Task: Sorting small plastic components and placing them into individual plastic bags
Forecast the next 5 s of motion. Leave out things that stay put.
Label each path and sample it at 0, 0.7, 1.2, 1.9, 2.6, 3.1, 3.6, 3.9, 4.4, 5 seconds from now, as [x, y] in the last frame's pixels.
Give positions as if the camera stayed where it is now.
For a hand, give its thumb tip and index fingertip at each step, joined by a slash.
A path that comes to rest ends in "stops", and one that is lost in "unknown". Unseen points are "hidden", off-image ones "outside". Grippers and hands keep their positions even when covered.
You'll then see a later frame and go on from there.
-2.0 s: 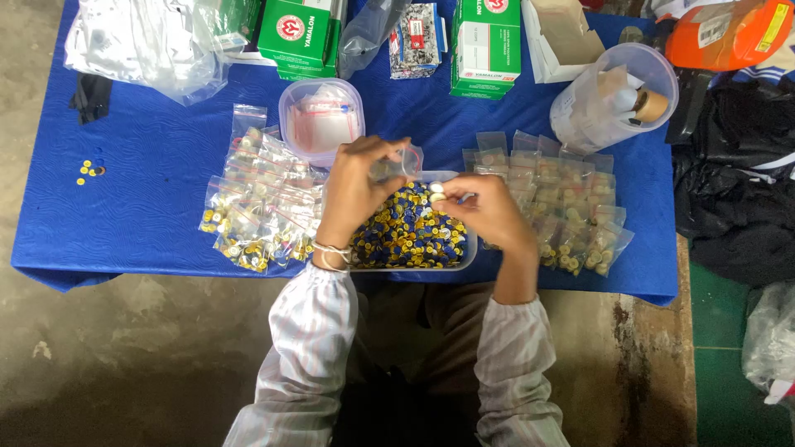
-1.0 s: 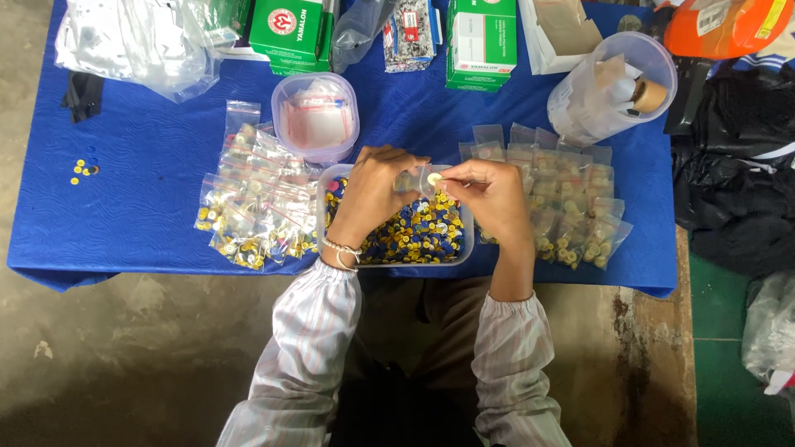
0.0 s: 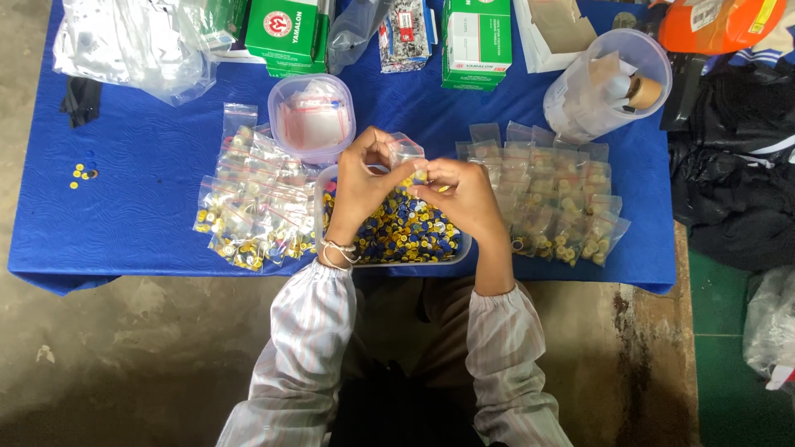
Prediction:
small clear zip bag: [406, 161] [385, 141] [383, 141] [386, 148] [404, 168] [397, 157] [397, 156] [395, 154] [414, 174] [418, 176]
pinch of blue and yellow buttons: hidden hidden hidden hidden hidden hidden hidden [398, 211] [449, 177] [446, 168]
left hand: [418, 165]/[398, 149] [392, 155]/[383, 108] [393, 153]/[381, 109] [394, 159]/[390, 119] [409, 182]/[416, 146] [402, 170]/[405, 136] [400, 171]/[403, 130] [396, 167]/[399, 127] [422, 184]/[430, 149] [429, 189]/[433, 164]
right hand: [410, 192]/[418, 169] [380, 199]/[380, 202] [375, 198]/[375, 202] [424, 177]/[423, 177] [425, 158]/[430, 158] [388, 214]/[384, 218] [376, 222]/[380, 221] [390, 221]/[390, 217] [450, 183]/[442, 167] [443, 173]/[443, 153]

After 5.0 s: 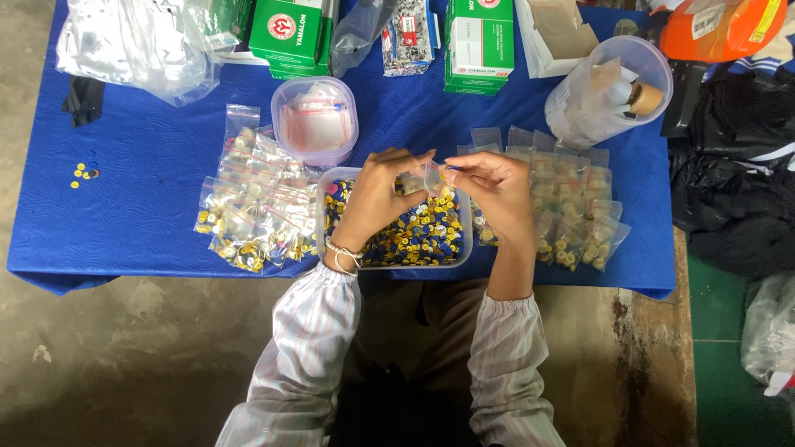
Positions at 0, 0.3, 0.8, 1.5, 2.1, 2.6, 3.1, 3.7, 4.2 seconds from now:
left hand: [433, 192]/[436, 167] [432, 190]/[436, 163] [430, 190]/[432, 170] [428, 187]/[432, 163] [428, 189]/[432, 162] [428, 190]/[434, 161] [428, 188]/[434, 162] [424, 188]/[432, 154] [418, 183]/[423, 147]
right hand: [447, 176]/[447, 157] [440, 179]/[442, 161] [444, 177]/[442, 159] [452, 170]/[453, 155] [449, 181]/[450, 164] [437, 183]/[443, 169] [443, 174]/[456, 165] [437, 168]/[445, 164] [431, 186]/[429, 185]

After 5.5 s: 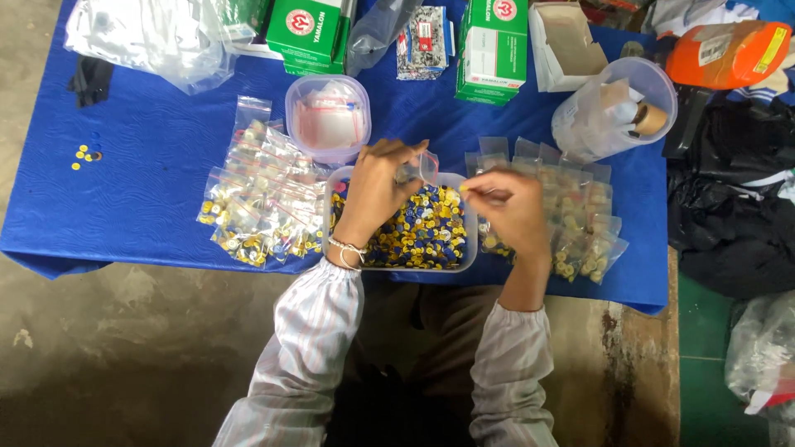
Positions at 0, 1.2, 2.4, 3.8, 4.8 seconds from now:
small clear zip bag: [417, 168] [431, 172] [451, 168] [449, 175] [445, 185]
left hand: [419, 182]/[429, 148] [446, 186]/[445, 149] [448, 194]/[456, 179] [443, 171]/[446, 171] [431, 170]/[439, 177]
right hand: [465, 196]/[459, 182] [437, 189]/[445, 165] [463, 165]/[467, 162] [461, 159]/[460, 160] [463, 172]/[460, 167]

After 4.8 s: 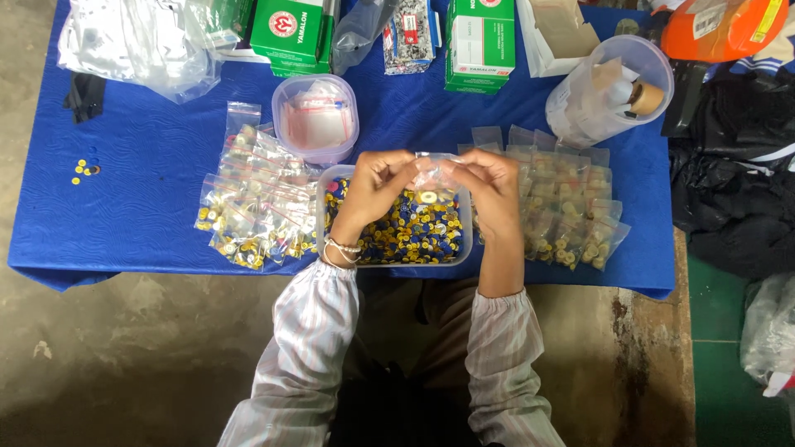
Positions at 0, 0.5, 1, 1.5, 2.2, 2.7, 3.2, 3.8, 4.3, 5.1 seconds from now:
small clear zip bag: [431, 178] [435, 167] [202, 224] [220, 209] stops
small clear zip bag: hidden hidden hidden hidden hidden hidden [317, 107] [429, 171] [423, 163] [426, 139]
left hand: [418, 163]/[426, 170] [421, 168]/[431, 165] [178, 216]/[185, 217] [214, 222]/[159, 212] [316, 122]/[312, 115] [323, 126]/[312, 111] [315, 111]/[300, 79] [433, 179]/[434, 177] [421, 173]/[415, 165] [398, 158]/[408, 157]
right hand: [451, 163]/[447, 159] [458, 156]/[450, 145] [477, 147]/[470, 136] [480, 149]/[474, 136] [624, 155]/[602, 151] [624, 165]/[608, 158] [622, 163]/[607, 158] [459, 166]/[450, 152] [437, 180]/[430, 173] [400, 171]/[408, 166]

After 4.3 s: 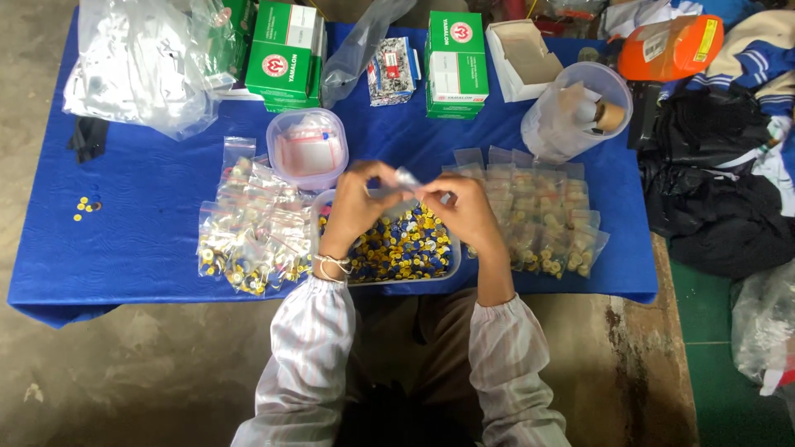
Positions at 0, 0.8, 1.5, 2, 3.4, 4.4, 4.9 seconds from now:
small clear zip bag: [407, 183] [408, 161] [383, 173] [402, 174] [356, 163] [391, 198] [393, 201]
left hand: [405, 191]/[400, 185] [384, 179]/[393, 178] [400, 181]/[395, 186] [406, 208]/[403, 131] [367, 175]/[357, 143] [391, 214]/[399, 186] [398, 218]/[400, 189]
right hand: [422, 198]/[415, 192] [387, 191]/[394, 186] [402, 191]/[395, 188] [422, 185]/[426, 176] [363, 253]/[371, 247] [416, 205]/[416, 194] [413, 204]/[413, 194]

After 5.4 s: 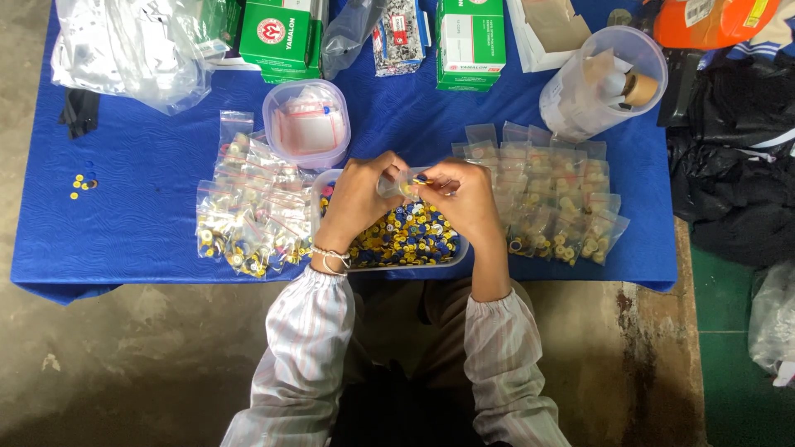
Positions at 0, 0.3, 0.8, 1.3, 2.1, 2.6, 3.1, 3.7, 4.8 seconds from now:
small clear zip bag: [397, 185] [397, 185] [396, 187] [398, 187] [399, 186] [404, 176] [423, 174] [414, 171] [380, 159]
left hand: [402, 204]/[407, 173] [403, 201]/[411, 167] [400, 201]/[410, 168] [400, 203]/[410, 172] [403, 204]/[410, 172] [409, 192]/[416, 163] [378, 176]/[389, 170] [420, 199]/[424, 133] [390, 170]/[382, 148]
right hand: [417, 189]/[418, 177] [413, 190]/[413, 177] [414, 191]/[413, 174] [413, 181]/[415, 176] [413, 179]/[413, 169] [427, 179]/[421, 171] [462, 171]/[445, 162] [435, 181]/[428, 162] [385, 227]/[389, 221]

